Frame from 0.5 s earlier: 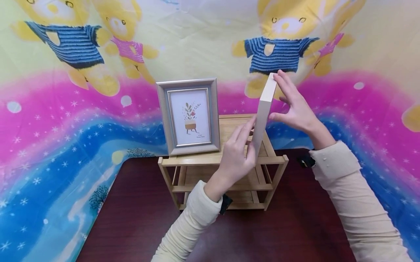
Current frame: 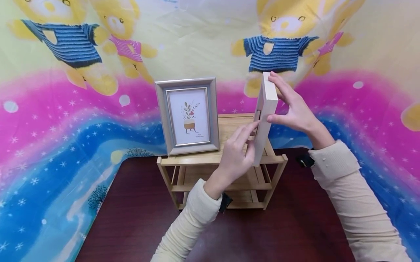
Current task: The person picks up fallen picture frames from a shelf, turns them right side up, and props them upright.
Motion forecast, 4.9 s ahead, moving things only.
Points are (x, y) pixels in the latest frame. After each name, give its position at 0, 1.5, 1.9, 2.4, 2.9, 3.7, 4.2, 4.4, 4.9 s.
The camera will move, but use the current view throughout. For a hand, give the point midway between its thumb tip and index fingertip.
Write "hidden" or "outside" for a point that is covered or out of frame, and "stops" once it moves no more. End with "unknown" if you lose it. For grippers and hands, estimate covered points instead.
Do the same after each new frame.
light wooden picture frame: (264, 118) (257, 119) (254, 121) (253, 121) (253, 120) (252, 121) (253, 122) (254, 122) (256, 121)
left hand: (258, 130) (244, 126) (242, 128) (240, 127) (252, 130) (248, 124) (249, 125) (248, 123) (244, 118)
right hand: (268, 96) (257, 95) (248, 98) (253, 82) (250, 81) (250, 84) (256, 86) (259, 86) (268, 85)

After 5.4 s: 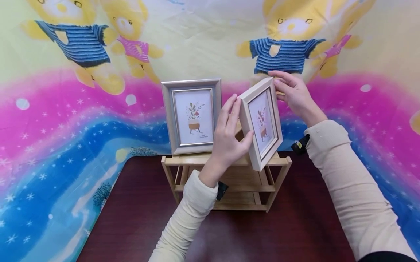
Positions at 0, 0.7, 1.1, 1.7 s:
left hand: (248, 114) (239, 110) (234, 107) (231, 103)
right hand: (274, 76) (281, 82) (286, 84) (290, 87)

